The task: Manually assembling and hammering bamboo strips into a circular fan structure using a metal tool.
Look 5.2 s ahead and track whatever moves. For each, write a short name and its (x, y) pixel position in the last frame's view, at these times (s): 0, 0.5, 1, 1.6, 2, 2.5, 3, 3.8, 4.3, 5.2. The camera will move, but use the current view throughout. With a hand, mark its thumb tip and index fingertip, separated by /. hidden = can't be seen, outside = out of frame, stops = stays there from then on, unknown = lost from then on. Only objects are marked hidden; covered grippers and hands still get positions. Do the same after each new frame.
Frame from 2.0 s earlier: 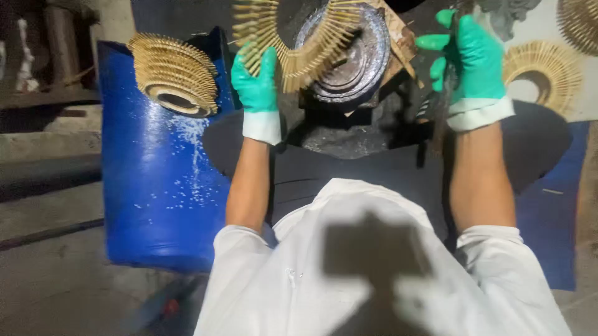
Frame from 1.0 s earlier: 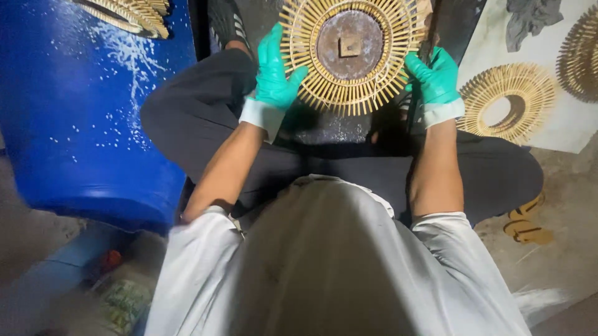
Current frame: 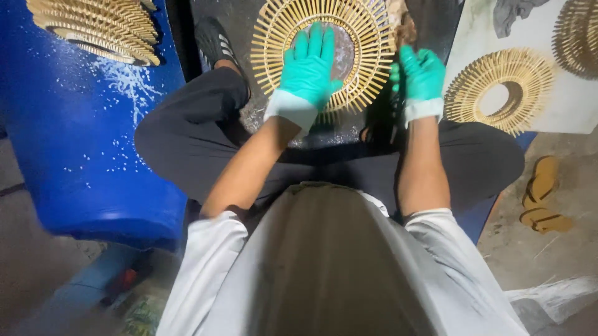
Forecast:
spoked bamboo ring: (323, 49) (330, 59) (341, 62) (338, 65) (334, 65) (333, 64) (334, 56) (332, 55) (334, 41) (342, 35)
long flat metal tool: (402, 70) (403, 75) hidden hidden hidden hidden hidden hidden (419, 69) (427, 105)
round metal mould with square block: (327, 51) (328, 63) (340, 67) (338, 73) (334, 69) (333, 68) (335, 56) (333, 58) (338, 40) (343, 33)
left hand: (341, 83)/(328, 28) (287, 63)/(282, 41) (331, 34)/(324, 22) (331, 37)/(322, 31) (328, 31)/(321, 25) (330, 30)/(325, 23) (301, 75)/(291, 55) (303, 35)/(292, 21) (344, 74)/(325, 18) (350, 67)/(353, 19)
right hand: (399, 51)/(408, 57) (402, 47)/(421, 36) (407, 52)/(411, 49) (350, 37)/(365, 42) (341, 33)/(360, 42) (353, 33)/(367, 39) (445, 49)/(442, 52) (366, 18)/(376, 19) (407, 60)/(429, 63) (441, 67)/(448, 66)

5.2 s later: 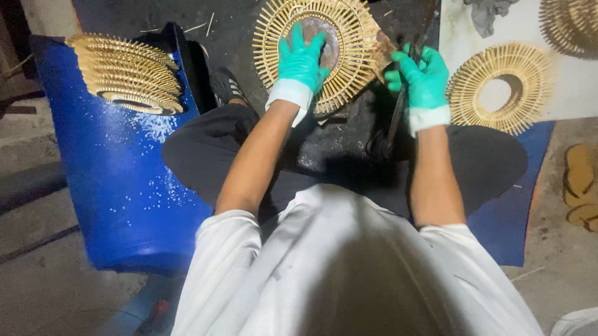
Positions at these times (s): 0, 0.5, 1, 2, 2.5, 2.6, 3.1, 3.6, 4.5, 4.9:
spoked bamboo ring: (315, 49) (312, 49) (314, 50) (313, 50) (312, 50) (312, 49) (310, 52) (303, 58) (296, 61) (296, 63)
long flat metal tool: (404, 93) (373, 122) (388, 138) (375, 127) (377, 128) (376, 127) (381, 133) (373, 122) (376, 132) (366, 108)
round metal mould with square block: (315, 47) (314, 47) (315, 48) (313, 48) (314, 47) (314, 47) (310, 51) (303, 58) (298, 59) (297, 62)
left hand: (327, 74)/(322, 35) (324, 74)/(308, 30) (321, 75)/(314, 34) (325, 77)/(322, 38) (322, 76)/(322, 39) (324, 73)/(322, 37) (316, 79)/(316, 45) (313, 84)/(289, 43) (305, 87)/(290, 43) (307, 89)/(292, 47)
right hand: (407, 57)/(413, 55) (368, 112)/(363, 99) (391, 115)/(396, 96) (378, 114)/(376, 99) (374, 113)/(372, 100) (383, 112)/(385, 99) (383, 116)/(382, 103) (376, 112)/(371, 100) (386, 107)/(378, 99) (368, 102)/(364, 88)

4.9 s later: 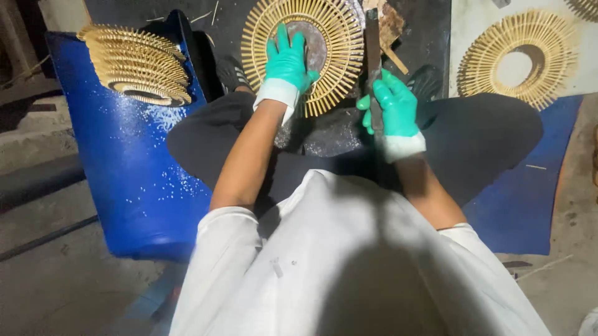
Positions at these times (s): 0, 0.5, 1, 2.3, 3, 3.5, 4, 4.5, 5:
spoked bamboo ring: (303, 50) (301, 50) (298, 49) (300, 45) (298, 45) (295, 44) (299, 41) (300, 41) (303, 34)
long flat metal tool: (376, 91) (384, 98) (383, 111) (360, 94) (374, 104) (380, 119) (378, 121) (379, 116) (380, 104)
round metal mould with square block: (304, 49) (303, 48) (301, 48) (301, 42) (300, 41) (298, 40) (301, 37) (302, 36) (305, 30)
left hand: (315, 77)/(298, 34) (312, 79)/(303, 36) (301, 77)/(307, 38) (311, 68)/(303, 24) (309, 69)/(302, 24) (310, 67)/(297, 22) (305, 62)/(305, 23) (315, 62)/(302, 15) (310, 55)/(312, 15)
right hand: (377, 84)/(373, 71) (388, 85)/(384, 73) (390, 89)/(382, 82) (364, 71)/(359, 61) (381, 80)/(375, 73) (384, 99)/(379, 90) (381, 104)/(374, 92) (377, 95)/(369, 87) (387, 90)/(381, 78)

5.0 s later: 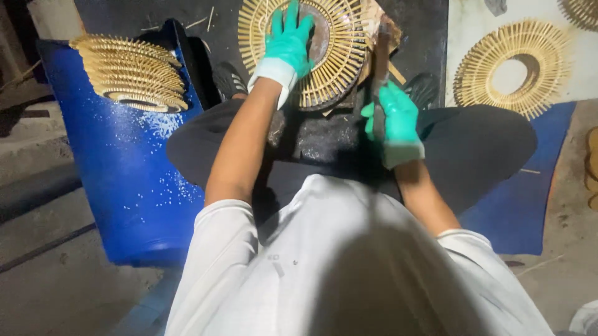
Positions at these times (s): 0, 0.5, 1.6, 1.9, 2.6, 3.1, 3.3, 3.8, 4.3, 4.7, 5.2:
spoked bamboo ring: (303, 39) (305, 45) (309, 40) (308, 48) (309, 58) (305, 54) (306, 56) (303, 55) (300, 54) stops
long flat metal tool: (378, 107) (372, 120) (416, 142) (456, 118) (414, 117) (406, 116) (408, 113) (408, 120) (399, 123) (409, 111) (385, 94)
round metal mould with square block: (305, 35) (307, 42) (309, 38) (309, 45) (309, 56) (305, 53) (306, 54) (304, 54) (301, 53) (298, 50) (298, 48)
left hand: (310, 59)/(312, 21) (307, 61)/(319, 33) (317, 68)/(326, 55) (321, 71)/(301, 25) (300, 72)/(313, 45) (309, 79)/(314, 47) (307, 78)/(317, 50) (307, 85)/(305, 37) (307, 82)/(312, 43) (305, 80)/(310, 37) (310, 73)/(299, 23)
right hand: (385, 93)/(379, 82) (377, 101)/(372, 93) (439, 94)/(440, 73) (411, 87)/(403, 72) (367, 96)/(362, 86) (359, 97)/(353, 89) (360, 98)/(355, 89) (362, 94)/(357, 85) (362, 97)/(357, 86) (378, 90)/(371, 81) (381, 82)/(380, 60)

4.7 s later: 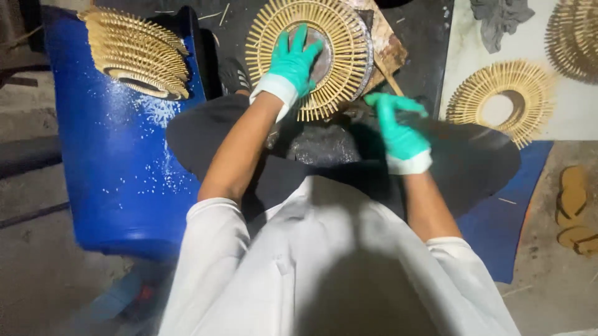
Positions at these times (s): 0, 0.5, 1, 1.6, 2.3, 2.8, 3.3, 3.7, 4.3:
long flat metal tool: (411, 126) (388, 107) (385, 107) (376, 127) (378, 117) (376, 138) (376, 134) (378, 126) (391, 134)
left hand: (311, 85)/(320, 43) (317, 78)/(312, 29) (318, 79)/(314, 29) (318, 73)/(310, 27) (321, 75)/(319, 37) (321, 65)/(317, 35) (324, 67)/(310, 26) (324, 71)/(325, 30) (321, 78)/(336, 54)
right hand: (384, 103)/(378, 93) (386, 96)/(387, 74) (380, 92)/(376, 81) (380, 114)/(377, 105) (376, 98)/(368, 90) (380, 118)/(377, 107) (384, 106)/(380, 99) (384, 108)/(380, 101) (396, 110)/(394, 101)

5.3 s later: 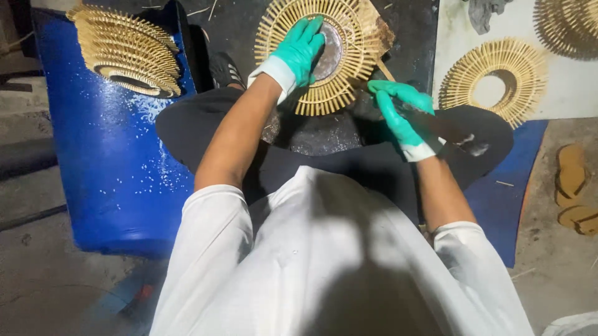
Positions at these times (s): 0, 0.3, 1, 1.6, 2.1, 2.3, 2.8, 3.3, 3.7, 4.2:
spoked bamboo ring: (316, 51) (315, 53) (316, 53) (311, 54) (308, 48) (306, 50) (309, 50) (318, 50) (330, 52) (330, 55)
long flat metal tool: (419, 117) (417, 121) (415, 122) (415, 120) (410, 121) (407, 126) (403, 115) (410, 89) (397, 57) hidden
round metal mould with square block: (316, 50) (315, 51) (316, 52) (311, 53) (308, 45) (307, 48) (310, 48) (315, 50) (328, 52) (328, 60)
left hand: (310, 81)/(322, 35) (323, 79)/(311, 31) (314, 78)/(321, 35) (311, 80)/(322, 42) (317, 72)/(312, 26) (309, 79)/(315, 35) (316, 69)/(315, 25) (291, 40)/(279, 17) (279, 60)/(275, 43) (300, 49)/(296, 36)
right hand: (380, 94)/(375, 84) (377, 97)/(372, 84) (375, 98)/(369, 88) (374, 97)/(368, 88) (373, 97)/(372, 90) (371, 97)/(366, 87) (400, 87)/(405, 66) (408, 71)/(422, 45) (387, 60)/(399, 30) (373, 32)/(381, 28)

